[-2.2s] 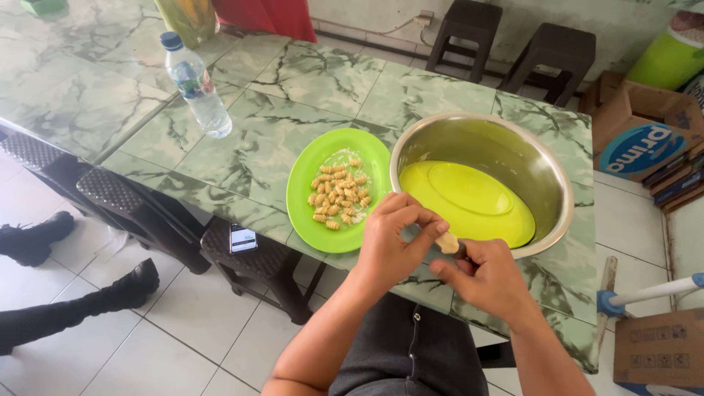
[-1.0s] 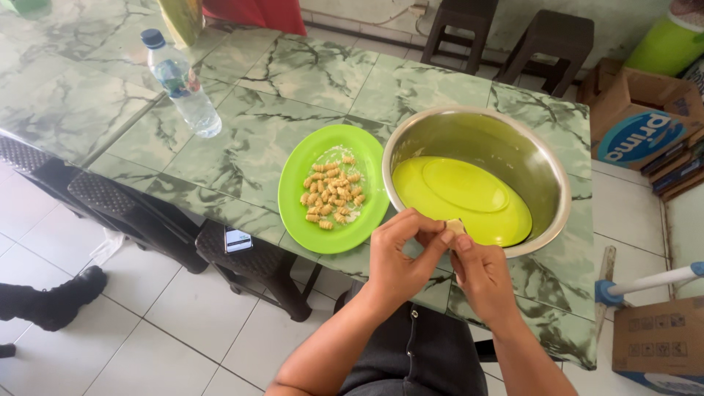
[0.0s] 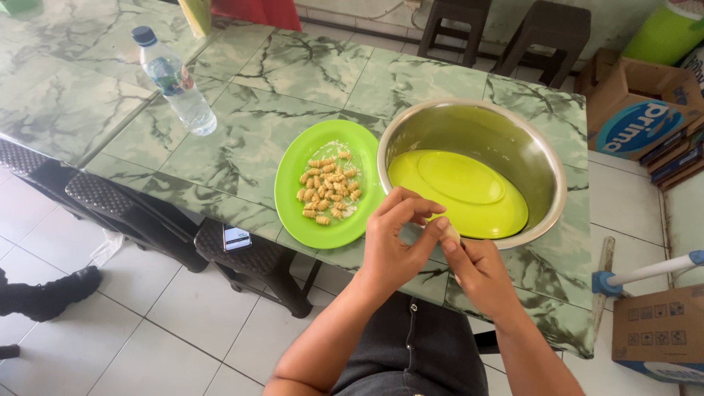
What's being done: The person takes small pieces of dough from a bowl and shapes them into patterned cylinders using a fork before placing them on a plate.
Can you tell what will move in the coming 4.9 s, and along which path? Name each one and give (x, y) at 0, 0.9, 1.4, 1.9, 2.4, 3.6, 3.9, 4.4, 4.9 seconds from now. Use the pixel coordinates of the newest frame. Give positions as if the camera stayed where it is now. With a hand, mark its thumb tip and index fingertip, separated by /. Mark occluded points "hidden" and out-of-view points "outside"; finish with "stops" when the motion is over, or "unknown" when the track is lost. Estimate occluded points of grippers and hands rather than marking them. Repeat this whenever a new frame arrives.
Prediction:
metal fork: (456, 245) (454, 251) (455, 240) (455, 248) (455, 246) (454, 259) (447, 258) (445, 236) (438, 235)
small piece of dough: (451, 233) (445, 240) (448, 224) (447, 235) (446, 229) (443, 249) (437, 246) (423, 206) (418, 202)
left hand: (442, 221)/(439, 210) (445, 223)/(437, 216) (446, 231)/(438, 209) (436, 230)/(435, 218) (443, 237)/(438, 216) (438, 237)/(434, 230) (433, 235)/(429, 230) (421, 224)/(431, 212) (422, 224)/(427, 205)
right hand: (450, 241)/(454, 269) (435, 253)/(444, 275) (464, 237)/(466, 271) (447, 247)/(451, 273) (459, 243)/(461, 271) (446, 255)/(454, 283) (443, 257)/(442, 281) (454, 244)/(452, 237) (442, 242)/(438, 237)

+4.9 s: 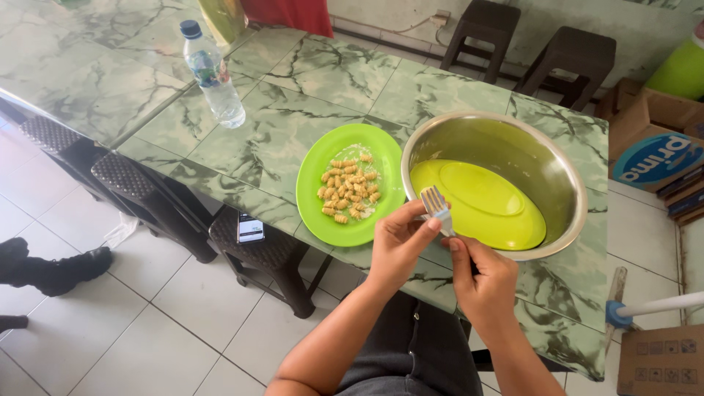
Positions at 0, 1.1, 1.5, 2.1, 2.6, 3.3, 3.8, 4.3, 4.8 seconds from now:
metal fork: (450, 233) (452, 231) (450, 237) (458, 252) (456, 254) (445, 250) (423, 242) (417, 236) (416, 233)
small piece of dough: (433, 200) (447, 199) (446, 205) (453, 230) (448, 236) (437, 229) (410, 213) (401, 204) (402, 200)
left hand: (436, 221)/(442, 204) (433, 222)/(439, 206) (439, 222)/(434, 219) (447, 245)/(439, 240) (445, 243)/(437, 238) (432, 235)/(425, 230) (403, 214)/(395, 213) (407, 222)/(402, 215) (406, 220)/(400, 213)
right hand: (453, 240)/(450, 235) (462, 239)/(434, 249) (453, 247)/(440, 253) (460, 250)/(456, 285) (465, 246)/(465, 285) (442, 249)/(442, 279) (427, 255)/(411, 259) (421, 251)/(405, 254) (421, 251)/(406, 253)

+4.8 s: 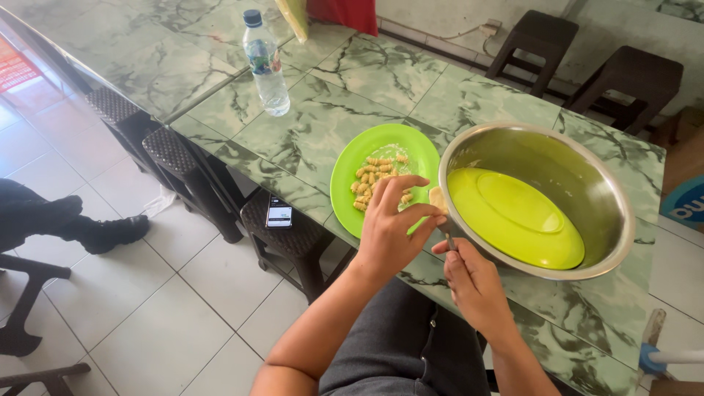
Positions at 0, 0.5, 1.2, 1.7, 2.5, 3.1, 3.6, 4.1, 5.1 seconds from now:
metal fork: (448, 234) (448, 234) (448, 235) (443, 237) (443, 240) (444, 241) (453, 243) (509, 271) (625, 236)
small piece of dough: (438, 199) (436, 197) (438, 207) (432, 205) (426, 197) (424, 193) (429, 191) hidden hidden
green oval plate: (385, 183) (385, 183) (385, 183) (385, 183) (385, 183) (385, 183) (385, 183) (385, 183) (436, 232)
stainless steel bowl: (537, 200) (537, 200) (537, 200) (537, 200) (537, 200) (537, 200) (537, 200) (531, 200) (604, 183)
left hand: (441, 219)/(435, 211) (432, 209)/(432, 202) (433, 210)/(432, 197) (432, 204)/(430, 199) (427, 197)/(422, 192) (422, 192)/(426, 195) (426, 193)/(435, 195) (402, 190)/(402, 164) (404, 201)/(411, 175)
right hand: (451, 252)/(435, 253) (451, 251)/(434, 253) (449, 252)/(434, 256) (445, 255)/(431, 258) (445, 259)/(432, 261) (449, 261)/(434, 262) (460, 262)/(448, 263) (510, 273)/(517, 257) (593, 246)/(610, 243)

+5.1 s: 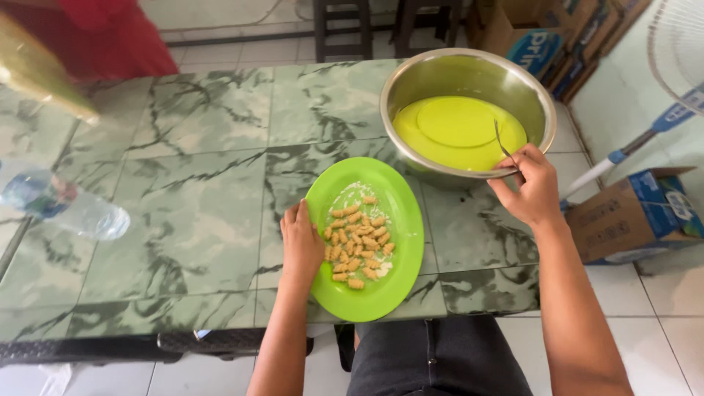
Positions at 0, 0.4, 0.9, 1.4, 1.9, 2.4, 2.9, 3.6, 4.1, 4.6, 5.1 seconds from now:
metal fork: (508, 155) (548, 189) (569, 238) (623, 247) (595, 252) (577, 244) (589, 233) (602, 187) (594, 191) stops
stainless steel bowl: (468, 114) (496, 141) (498, 190) (506, 196) stops
yellow-green plastic plate: (459, 133) (459, 133) (480, 205) (477, 217) (483, 225) (487, 222) (499, 215) (499, 184) (492, 183) (497, 182) (499, 179)
left hand: (313, 226)/(303, 197) (359, 200)/(350, 170) (504, 256)/(536, 207) (507, 223)/(504, 177) (508, 223)/(497, 183) (516, 233)/(496, 182) (525, 247)/(522, 179) (524, 242)/(553, 230) (506, 268)/(508, 271) (509, 269)/(510, 266) (518, 264)/(516, 260)
right hand: (491, 177)/(501, 167) (524, 213)/(535, 201) (555, 264)/(561, 249) (601, 244)/(595, 235) (604, 253)/(594, 230) (594, 248)/(579, 221) (599, 252)/(581, 225) (570, 199)/(586, 178) (564, 201)/(579, 183) (567, 202)/(581, 187) (571, 202)/(584, 192)

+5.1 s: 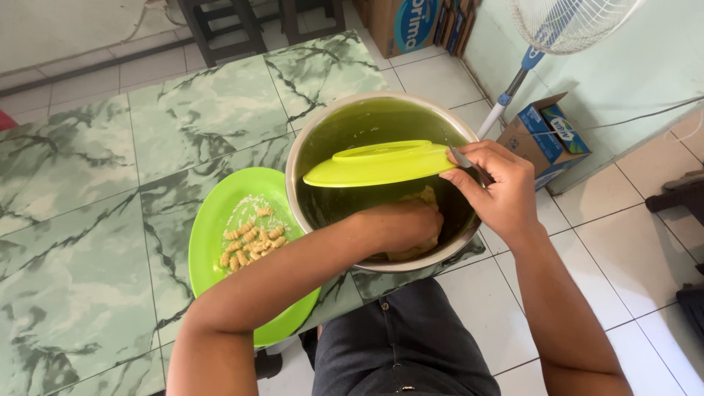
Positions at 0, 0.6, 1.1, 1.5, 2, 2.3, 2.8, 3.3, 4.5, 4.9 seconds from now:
metal fork: (464, 162) (464, 160) (468, 190) (500, 194) (521, 213) (524, 218) (520, 216) (510, 220) (462, 239) (505, 237)
small piece of dough: hidden (465, 231) (443, 200) (446, 214) (454, 228) (453, 228) (458, 227) (447, 228) (443, 221) (473, 240)
yellow-green plastic plate: (380, 165) (380, 165) (393, 193) stops
left hand: (426, 238)/(426, 233) (462, 237)/(469, 233) (440, 219)/(456, 189) (447, 223)/(453, 214) (458, 242)/(456, 228) (452, 233)/(458, 218) (460, 243)/(459, 224) (443, 238)/(447, 208) (440, 216)/(444, 210) (460, 255)/(467, 237)
right hand: (446, 171)/(455, 159) (445, 172)/(453, 155) (455, 224)/(458, 196) (473, 205)/(470, 195) (463, 231)/(461, 222) (463, 235)/(463, 228) (458, 234)/(461, 219) (452, 236)/(447, 228) (467, 249)/(445, 243) (484, 242)/(474, 237)

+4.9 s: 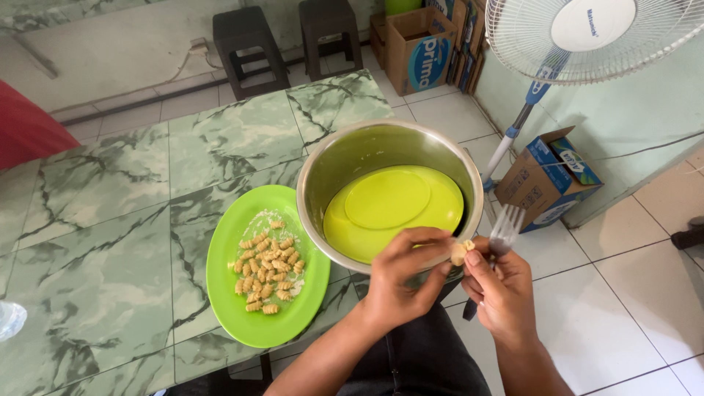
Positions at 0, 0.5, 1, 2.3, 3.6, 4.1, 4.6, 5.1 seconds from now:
metal fork: (495, 251) (485, 263) (465, 259) (453, 271) hidden hidden hidden hidden
small piece of dough: (461, 251) (449, 266) (441, 251) (444, 260) (432, 273) (432, 272) (424, 282) (416, 281)
left hand: (446, 263)/(450, 245) (448, 260)/(452, 248) (433, 246)/(433, 240) (441, 253)/(436, 246) (423, 265)/(429, 263) (424, 266)/(418, 258) (419, 271)/(414, 264) (410, 283)/(404, 275)
right hand: (474, 255)/(466, 251) (466, 264)/(449, 259) (464, 266)/(450, 269) (443, 275)/(429, 264) (427, 279)/(435, 303) (428, 279)/(435, 304) (438, 266)/(426, 299) (416, 284)/(430, 309)

